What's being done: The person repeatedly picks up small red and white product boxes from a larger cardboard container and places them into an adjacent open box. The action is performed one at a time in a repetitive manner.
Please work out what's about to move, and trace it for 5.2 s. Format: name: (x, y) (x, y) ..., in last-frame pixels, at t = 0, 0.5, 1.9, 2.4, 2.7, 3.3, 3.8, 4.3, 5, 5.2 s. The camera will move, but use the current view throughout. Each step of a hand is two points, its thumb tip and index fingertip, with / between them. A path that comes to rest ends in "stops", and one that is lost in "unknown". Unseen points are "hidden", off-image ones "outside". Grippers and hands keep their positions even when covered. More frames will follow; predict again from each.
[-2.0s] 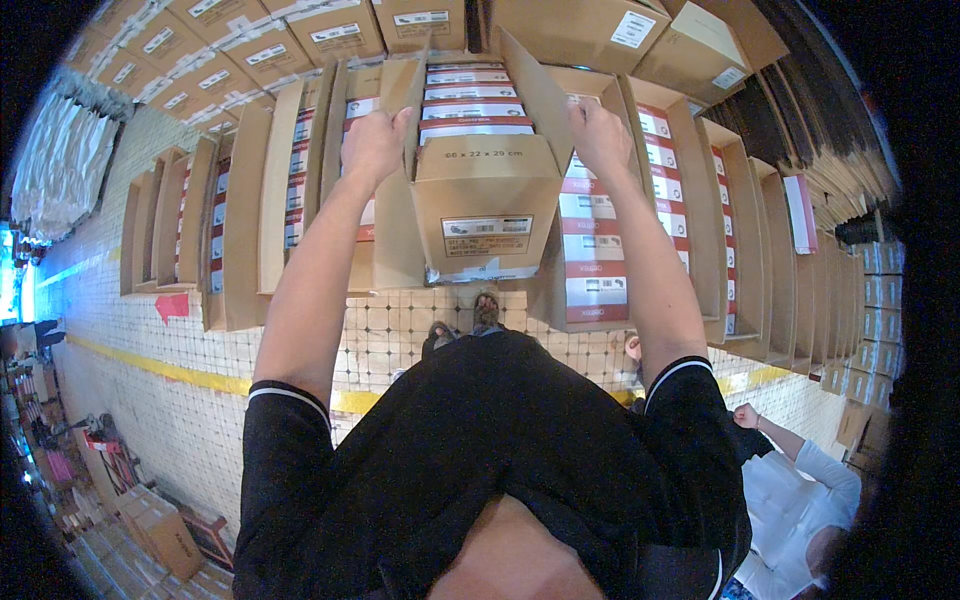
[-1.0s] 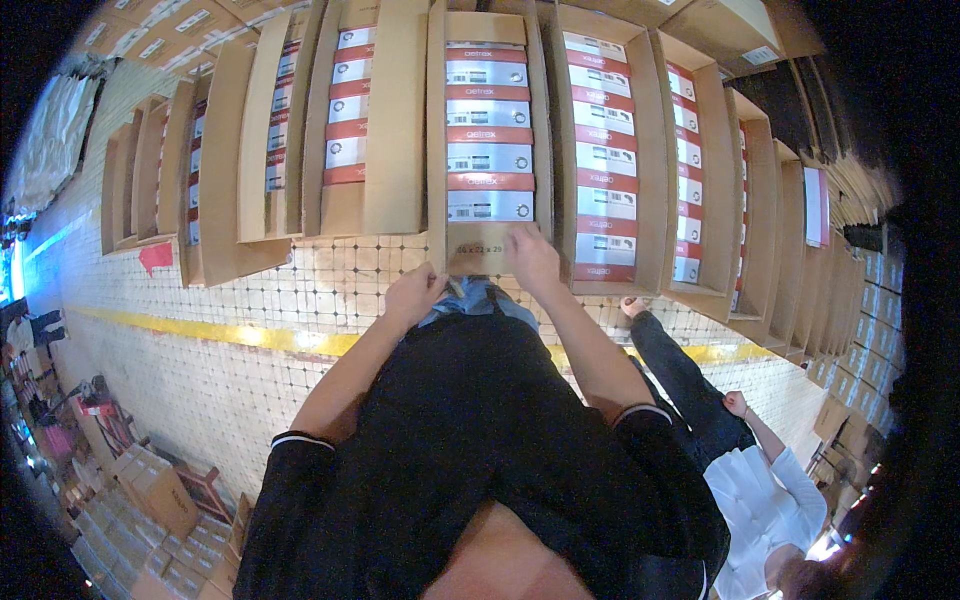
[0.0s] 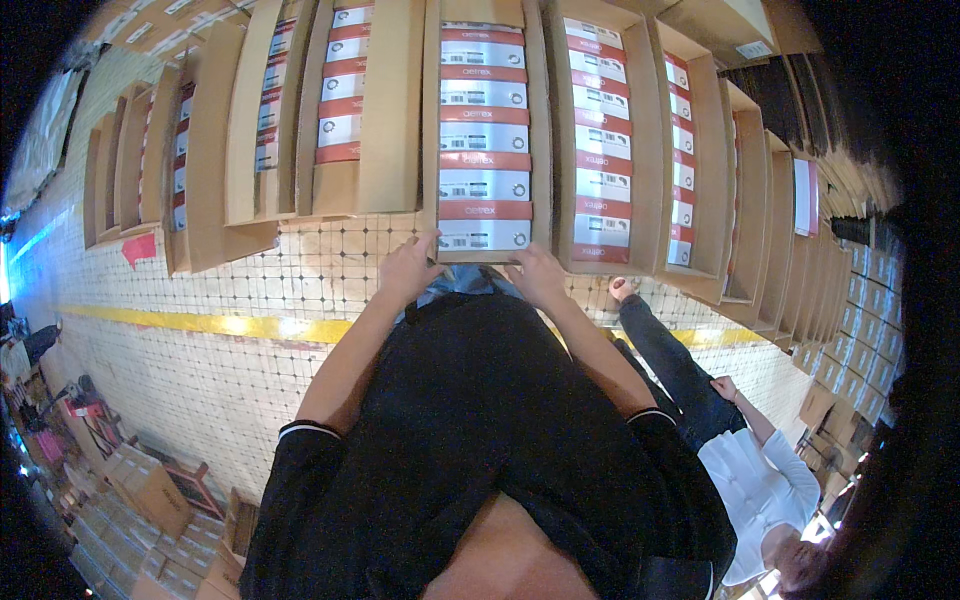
open cardboard carton of red and white shoe boxes: (485, 132) (480, 127) (476, 106) (474, 108) (473, 112) (476, 104) (474, 108) (471, 116) stops
left hand: (442, 269)/(436, 233) (451, 261)/(444, 224) (446, 235)/(448, 221) (441, 242)/(437, 238) (439, 238)/(436, 236) (432, 253)/(426, 249) (431, 258)/(426, 253) (427, 261)/(425, 257) (436, 267)/(430, 262) (437, 268)/(431, 264)
right hand: (508, 269)/(513, 260) (510, 264)/(519, 258) (507, 243)/(510, 234) (513, 237)/(511, 232) (510, 236)/(509, 231) (492, 255)/(493, 240) (478, 251)/(487, 245) (480, 234)/(485, 235) (470, 144)/(477, 154) (468, 77)/(469, 85)

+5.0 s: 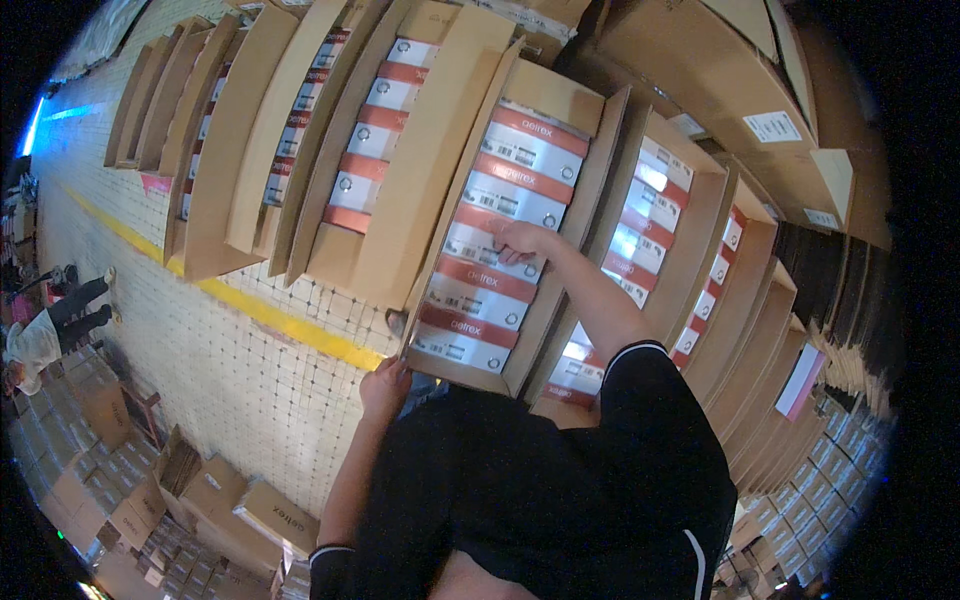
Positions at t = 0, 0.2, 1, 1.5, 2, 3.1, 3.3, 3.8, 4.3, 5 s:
left hand: (409, 372)/(406, 364) (409, 373)/(406, 366) (416, 373)/(415, 368) (424, 356)/(421, 351) (425, 350)/(422, 343) (430, 354)/(427, 346) (422, 353)/(422, 347) (420, 351)/(416, 345) (408, 358)/(411, 350) (410, 359)/(407, 353)
right hand: (491, 246)/(494, 258) (517, 173)/(514, 180) (503, 193)/(506, 200) (493, 358)/(497, 345) (513, 366)/(516, 349) (506, 356)/(514, 348) (510, 352)/(514, 347) (498, 369)/(505, 358) (487, 380)/(495, 366) (488, 381)/(498, 367)

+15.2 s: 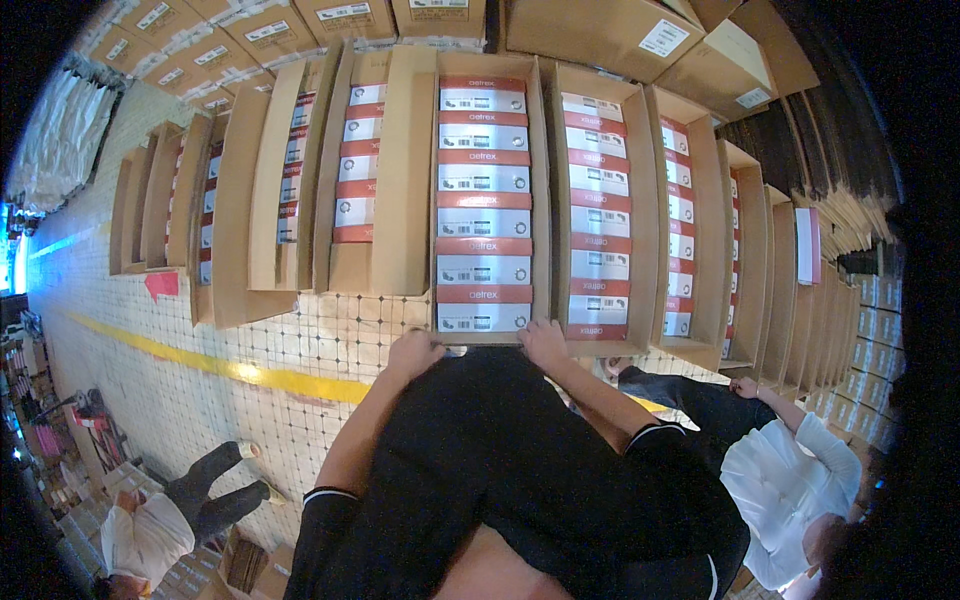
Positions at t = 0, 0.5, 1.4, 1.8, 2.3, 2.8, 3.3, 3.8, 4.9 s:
open cardboard carton of red and white shoe boxes: (485, 198) (484, 198) (491, 196) (493, 177) (494, 179) (495, 205) stops
left hand: (440, 350)/(438, 345) (441, 349)/(438, 345) (438, 255)/(430, 242) (441, 171)/(432, 160) (453, 287)/(446, 280) (388, 369)/(386, 365) (342, 323)/(325, 306) (335, 293)/(328, 298) (285, 150)/(278, 160)
right hand: (524, 342)/(525, 339) (525, 345)/(524, 339) (547, 265)/(548, 245) (558, 196)/(562, 170) (551, 285)/(555, 280) (443, 339)/(450, 331) (397, 299)/(388, 285) (406, 302)/(407, 292) (409, 137)/(415, 129)

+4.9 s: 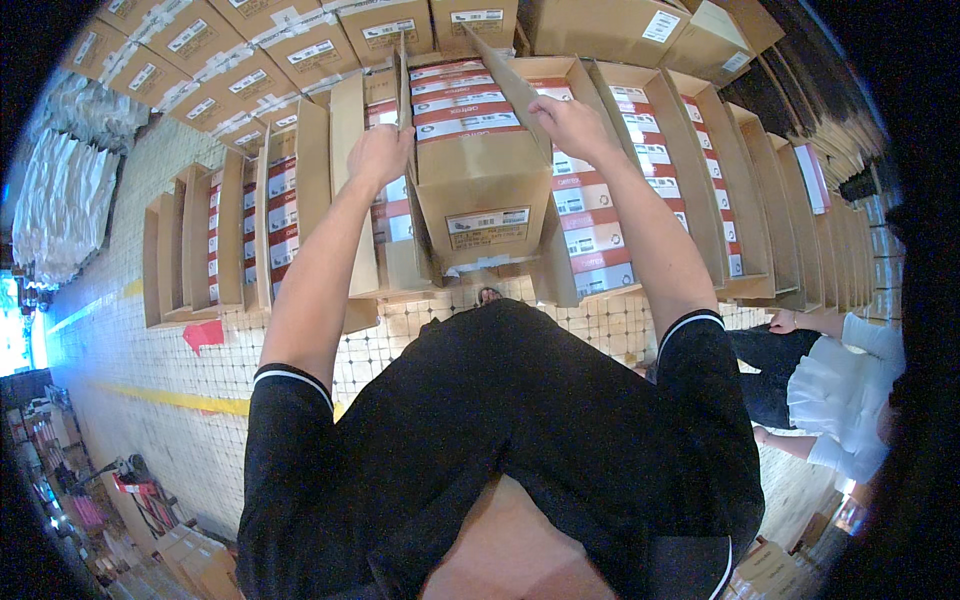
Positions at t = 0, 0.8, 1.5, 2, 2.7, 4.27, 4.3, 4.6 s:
open cardboard carton of red and white shoe boxes: (473, 154) (473, 159) (474, 161) (475, 160) (476, 161) (473, 180) stops
left hand: (411, 131)/(394, 146) (415, 138)/(404, 154) (418, 144)/(407, 161) (417, 141)/(405, 159) (418, 142)/(405, 161) (461, 310)/(449, 285) (462, 310)/(451, 283) (460, 308)/(455, 305)
right hand: (536, 115)/(533, 111) (542, 122)/(539, 116) (543, 127)/(539, 120) (541, 126)/(540, 121) (542, 126)/(538, 121) (497, 287)/(499, 265) (500, 291)/(501, 269) (516, 293)/(520, 280)

